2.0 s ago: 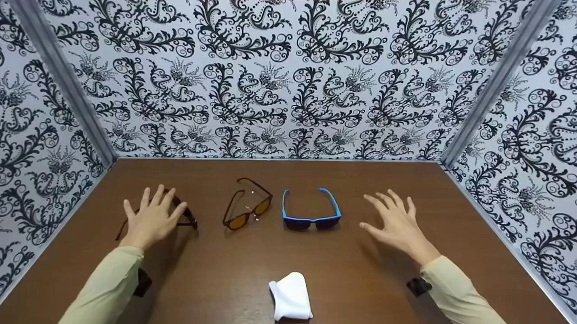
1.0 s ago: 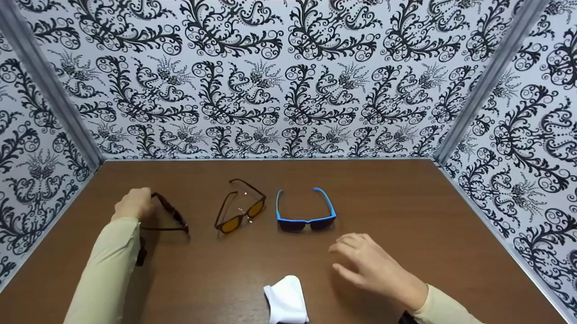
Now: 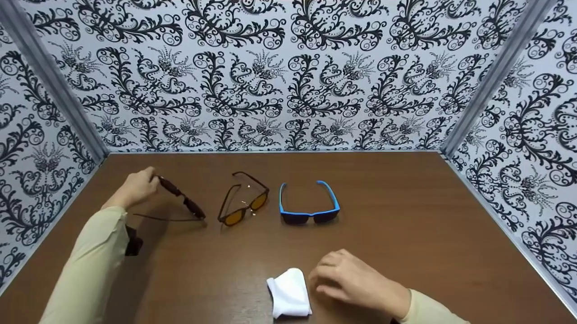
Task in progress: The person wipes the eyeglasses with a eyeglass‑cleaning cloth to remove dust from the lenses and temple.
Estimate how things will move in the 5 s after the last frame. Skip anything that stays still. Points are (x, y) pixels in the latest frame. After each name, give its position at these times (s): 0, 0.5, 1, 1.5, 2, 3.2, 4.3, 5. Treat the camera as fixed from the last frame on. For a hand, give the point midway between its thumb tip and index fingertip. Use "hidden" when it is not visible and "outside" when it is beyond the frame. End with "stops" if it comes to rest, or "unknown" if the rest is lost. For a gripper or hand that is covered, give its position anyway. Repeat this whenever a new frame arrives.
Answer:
black sunglasses: (179, 199) (181, 199) (183, 206) (205, 216) (249, 229) (287, 215) (289, 218) (287, 224)
white cleaning cloth: (289, 293) (286, 300) (291, 277) (295, 255) (306, 241) (300, 223) (305, 229) (305, 235)
left hand: (158, 181) (163, 179) (175, 183) (201, 192) (245, 208) (275, 218) stops
right hand: (315, 287) (278, 305) (293, 268) (304, 241) (296, 224) (293, 208) (295, 219) (295, 223)

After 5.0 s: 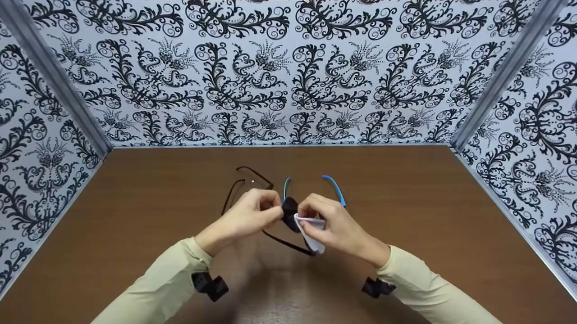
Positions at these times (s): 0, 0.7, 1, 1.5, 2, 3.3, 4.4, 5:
black sunglasses: (292, 223) (292, 230) (289, 232) (293, 232) (291, 230) (284, 224) (282, 216) (263, 202)
white cleaning cloth: (310, 233) (314, 249) (328, 246) (308, 244) (306, 248) (307, 253) (307, 244) (304, 267)
left hand: (280, 218) (273, 219) (268, 217) (271, 216) (269, 216) (264, 211) (259, 203) (260, 196)
right hand: (300, 221) (307, 237) (323, 231) (305, 246) (303, 245) (305, 246) (304, 238) (308, 258)

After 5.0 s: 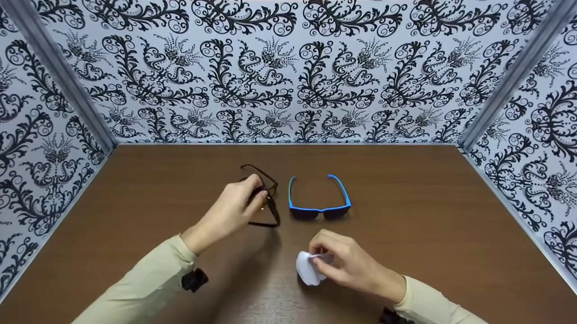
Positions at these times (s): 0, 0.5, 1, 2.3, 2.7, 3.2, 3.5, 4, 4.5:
black sunglasses: (268, 202) (259, 206) (248, 216) (291, 206) (302, 208) (314, 211) (308, 211) stops
white cleaning cloth: (309, 268) (309, 274) (309, 279) (287, 244) (287, 236) (284, 227) (288, 229) (295, 229) (294, 232)
left hand: (265, 196) (241, 187) (232, 195) (260, 222) (270, 228) (279, 228) stops
right hand: (313, 260) (313, 266) (312, 270) (292, 228) (291, 219) (285, 221) (292, 222) stops

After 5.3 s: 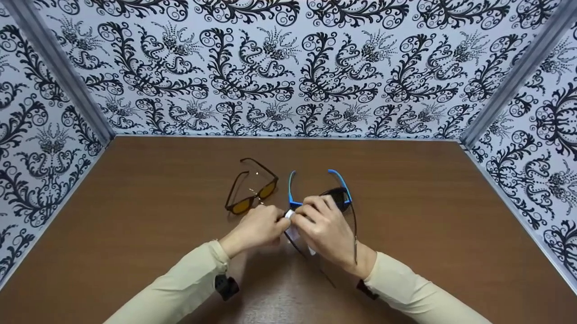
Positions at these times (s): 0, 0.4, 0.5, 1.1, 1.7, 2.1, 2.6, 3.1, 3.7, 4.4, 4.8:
white cleaning cloth: (294, 227) (295, 223) (294, 225) (294, 236) (299, 234) (298, 238) (299, 234) (311, 216) (322, 208) (326, 214) (325, 207)
left hand: (283, 228) (283, 227) (284, 227) (285, 224) (286, 230) (287, 233) (288, 233) (289, 222) (288, 214) stops
right hand: (295, 222) (298, 219) (296, 221) (299, 225) (304, 224) (300, 227) (303, 225) (314, 211) (327, 200) (332, 204) (334, 200)

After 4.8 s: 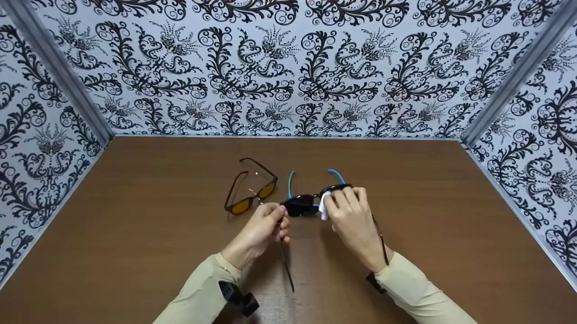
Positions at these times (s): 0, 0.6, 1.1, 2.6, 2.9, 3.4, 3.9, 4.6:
black sunglasses: (316, 201) (316, 201) (320, 202) (297, 218) (295, 206) (293, 202) (295, 204) (292, 208)
white cleaning cloth: (325, 207) (325, 211) (330, 203) (319, 223) (313, 201) (310, 222) (317, 225) (318, 234)
left hand: (288, 214) (289, 216) (292, 217) (295, 206) (287, 193) (280, 193) (285, 199) (280, 190)
right hand: (333, 201) (334, 202) (339, 195) (317, 206) (313, 210) (309, 209) (313, 203) (310, 214)

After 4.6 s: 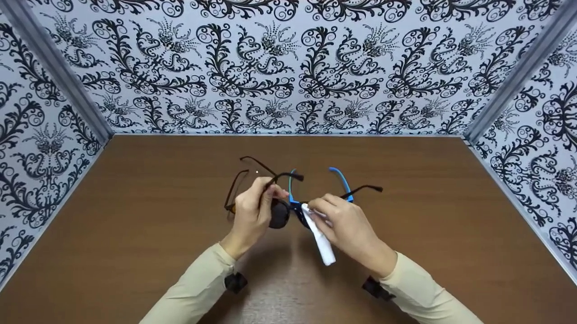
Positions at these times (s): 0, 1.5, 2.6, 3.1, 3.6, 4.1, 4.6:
black sunglasses: (293, 208) (298, 215) (298, 213) (299, 217) (300, 222) (303, 228) (296, 224)
white cleaning cloth: (319, 234) (322, 239) (330, 225) (343, 221) (346, 231) (333, 236) (350, 241)
left hand: (280, 190) (295, 207) (286, 203) (295, 214) (300, 216) (305, 220) (296, 214)
right hand: (311, 214) (316, 218) (341, 209) (350, 205) (352, 210) (337, 217) (354, 219)

